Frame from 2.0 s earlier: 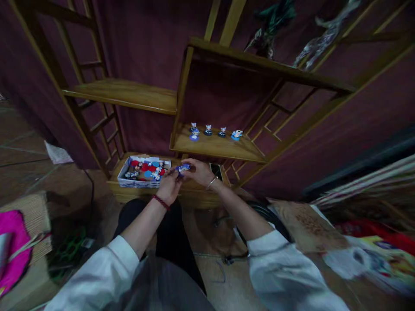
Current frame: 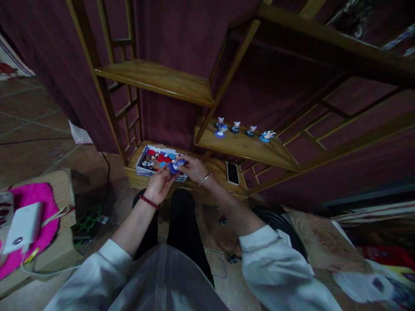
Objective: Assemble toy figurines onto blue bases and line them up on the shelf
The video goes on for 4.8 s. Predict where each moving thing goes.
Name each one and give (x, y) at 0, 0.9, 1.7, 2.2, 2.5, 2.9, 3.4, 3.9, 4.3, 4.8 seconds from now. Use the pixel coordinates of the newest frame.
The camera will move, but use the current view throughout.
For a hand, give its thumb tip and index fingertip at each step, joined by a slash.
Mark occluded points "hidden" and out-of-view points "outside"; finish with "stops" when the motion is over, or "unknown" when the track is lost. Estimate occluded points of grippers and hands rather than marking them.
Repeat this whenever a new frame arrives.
small white and purple figurine with blue base: (176, 165) (175, 173) (173, 178) (174, 175) (172, 172) (170, 172) (169, 171) (170, 173) (171, 174) (168, 178)
left hand: (171, 169)/(172, 163) (170, 171)/(172, 169) (170, 175)/(171, 174) (169, 175)/(172, 172) (168, 177)/(169, 171) (164, 176)/(166, 171) (164, 176)/(165, 173) (164, 176)/(165, 173) (164, 177)/(166, 175) (162, 176)/(167, 176)
right hand: (178, 167)/(175, 160) (176, 173)/(171, 167) (175, 177)/(169, 175) (174, 174)/(172, 170) (174, 172)/(171, 167) (172, 173)/(168, 166) (171, 173)/(168, 164) (172, 173)/(167, 169) (172, 175)/(168, 171) (171, 179)/(164, 177)

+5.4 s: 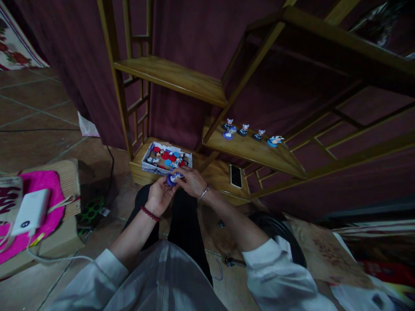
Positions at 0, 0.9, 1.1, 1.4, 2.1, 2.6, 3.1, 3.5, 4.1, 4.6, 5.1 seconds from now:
small white and purple figurine with blue base: (173, 179) (171, 187) (170, 189) (172, 190) (175, 187) (174, 179) (171, 165) (174, 157) stops
left hand: (169, 176)/(171, 175) (164, 177)/(172, 177) (165, 180)/(172, 181) (167, 181)/(172, 183) (172, 182)/(172, 182) (167, 174)/(171, 172) (167, 165)/(169, 163) (169, 156)/(170, 153) stops
right hand: (176, 179)/(171, 175) (175, 185)/(169, 184) (173, 188)/(168, 188) (174, 189)/(169, 186) (174, 189)/(170, 184) (172, 180)/(171, 173) (172, 167)/(170, 161) (174, 158)/(175, 154) (176, 156)/(178, 152) stops

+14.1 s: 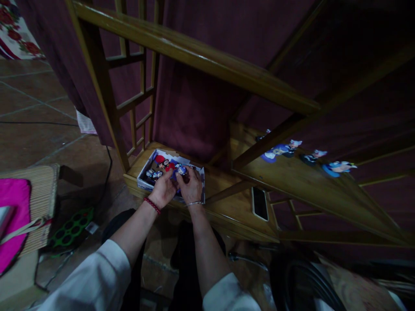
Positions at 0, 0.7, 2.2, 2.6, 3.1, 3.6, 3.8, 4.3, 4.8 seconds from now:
small white and purple figurine with blue base: (181, 171) (183, 173) (181, 175) (181, 175) (181, 175) (179, 173) (177, 173) (180, 177) (186, 186)
left hand: (174, 170)/(178, 168) (177, 172)/(182, 170) (176, 174)/(180, 170) (176, 174)/(180, 170) (176, 174)/(180, 170) (174, 172)/(178, 168) (174, 172)/(177, 167) (176, 175)/(179, 170) (181, 187)/(182, 184)
right hand: (179, 174)/(183, 167) (182, 174)/(183, 169) (179, 177)/(179, 171) (180, 177)/(179, 172) (179, 177)/(179, 171) (178, 177)/(182, 166) (175, 179)/(182, 166) (177, 182)/(183, 171) (183, 194)/(188, 179)

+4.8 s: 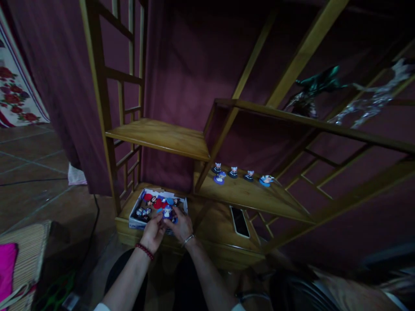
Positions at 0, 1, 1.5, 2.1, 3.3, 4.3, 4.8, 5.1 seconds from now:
small white and purple figurine with blue base: (168, 213) (203, 221) (229, 215) (248, 203) (245, 188) (240, 182) stops
left hand: (164, 215)/(165, 211) (198, 226)/(197, 220) (222, 222)/(223, 215) (241, 213)/(241, 205) (244, 209)/(248, 195) (246, 204)/(244, 190) (246, 202)/(245, 190) (248, 201)/(244, 189)
right hand: (166, 220)/(169, 207) (202, 232)/(202, 217) (228, 228)/(227, 212) (246, 213)/(246, 200) (243, 195)/(244, 188) (240, 189)/(240, 183) stops

